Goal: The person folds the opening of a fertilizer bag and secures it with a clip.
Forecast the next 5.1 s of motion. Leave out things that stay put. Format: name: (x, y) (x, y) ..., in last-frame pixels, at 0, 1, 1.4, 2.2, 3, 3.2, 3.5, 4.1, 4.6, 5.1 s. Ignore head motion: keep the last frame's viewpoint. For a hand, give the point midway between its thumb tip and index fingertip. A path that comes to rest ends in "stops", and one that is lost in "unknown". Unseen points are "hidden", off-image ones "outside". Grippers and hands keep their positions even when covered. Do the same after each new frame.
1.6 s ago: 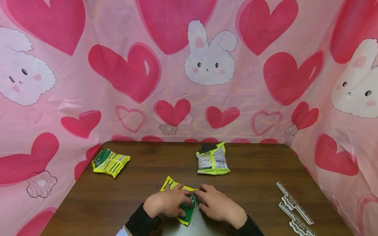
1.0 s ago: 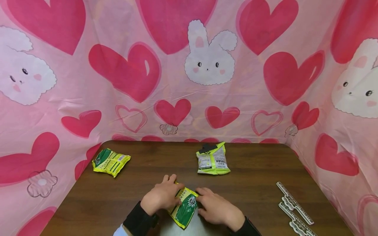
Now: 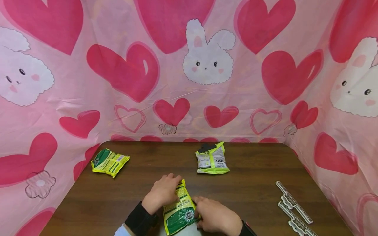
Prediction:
yellow and green fertilizer bag: (178, 208) (187, 208) (191, 209) (190, 207) (192, 196) (193, 195) (194, 198) (195, 208) (195, 202) (195, 199)
left hand: (178, 193) (192, 197) (196, 199) (194, 203) (191, 210) (190, 208) (189, 204) (188, 202) (189, 199) (188, 193)
right hand: (193, 228) (195, 232) (196, 235) (196, 230) (193, 207) (192, 202) (193, 198) (195, 197) (196, 195) (199, 195)

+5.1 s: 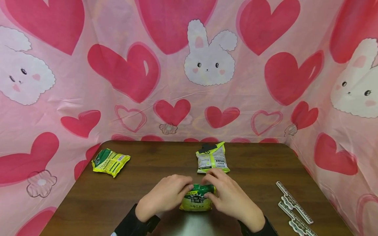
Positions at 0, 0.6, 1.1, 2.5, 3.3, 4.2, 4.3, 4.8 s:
left hand: (188, 193) (188, 191) (192, 189) (189, 196) (188, 196) (193, 200) (193, 200) (189, 202)
right hand: (200, 194) (198, 196) (199, 196) (203, 200) (203, 201) (195, 200) (194, 199) (196, 202)

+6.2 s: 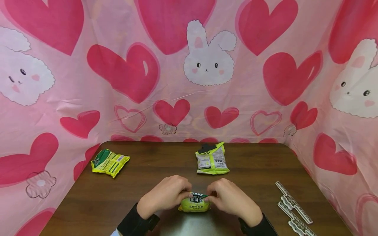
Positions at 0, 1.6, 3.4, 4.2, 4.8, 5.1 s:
white ruler-style clip: (293, 203) hidden (277, 196) (264, 192) (253, 188) (250, 188)

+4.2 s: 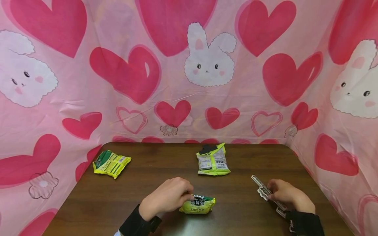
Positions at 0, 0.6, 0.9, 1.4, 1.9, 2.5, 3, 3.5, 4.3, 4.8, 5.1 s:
white ruler-style clip: (264, 192) (254, 189) (251, 189) (247, 190) (246, 189) (244, 192) (237, 193) (229, 194) (222, 191) (215, 197) (214, 198)

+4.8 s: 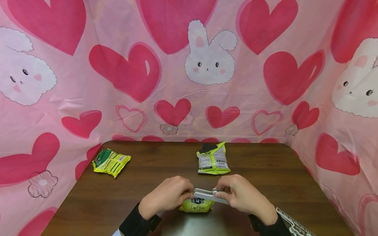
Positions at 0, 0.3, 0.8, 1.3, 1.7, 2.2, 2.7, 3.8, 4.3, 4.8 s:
white ruler-style clip: (216, 196) (214, 197) (215, 196) (210, 197) (208, 196) (207, 195) (202, 196) (201, 200) (201, 202) (190, 218)
left hand: (189, 201) (189, 200) (186, 198) (182, 198) (182, 197) (180, 196) (178, 195) (183, 202) (181, 207) (177, 203)
right hand: (213, 197) (212, 199) (211, 199) (206, 200) (204, 198) (203, 197) (199, 198) (197, 205) (194, 210) (188, 219)

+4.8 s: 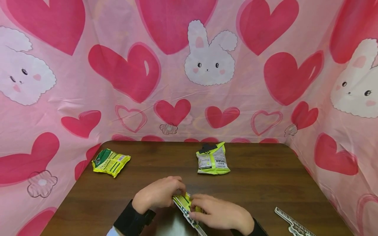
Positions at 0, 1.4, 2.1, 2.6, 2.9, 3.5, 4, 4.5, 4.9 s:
yellow and green fertilizer bag: (189, 206) (187, 208) (186, 207) (182, 198) (181, 195) (181, 191) (181, 189) (182, 184) (181, 179)
white ruler-style clip: (190, 218) (173, 211) (171, 206) (175, 188) (172, 187) (171, 183) (172, 182) (175, 175) (174, 170)
left hand: (177, 203) (178, 196) (191, 214) (186, 210) (186, 215) (183, 214) (180, 213) (177, 209) (178, 206)
right hand: (188, 220) (190, 215) (201, 218) (191, 222) (189, 222) (187, 219) (190, 215) (189, 211) (189, 209)

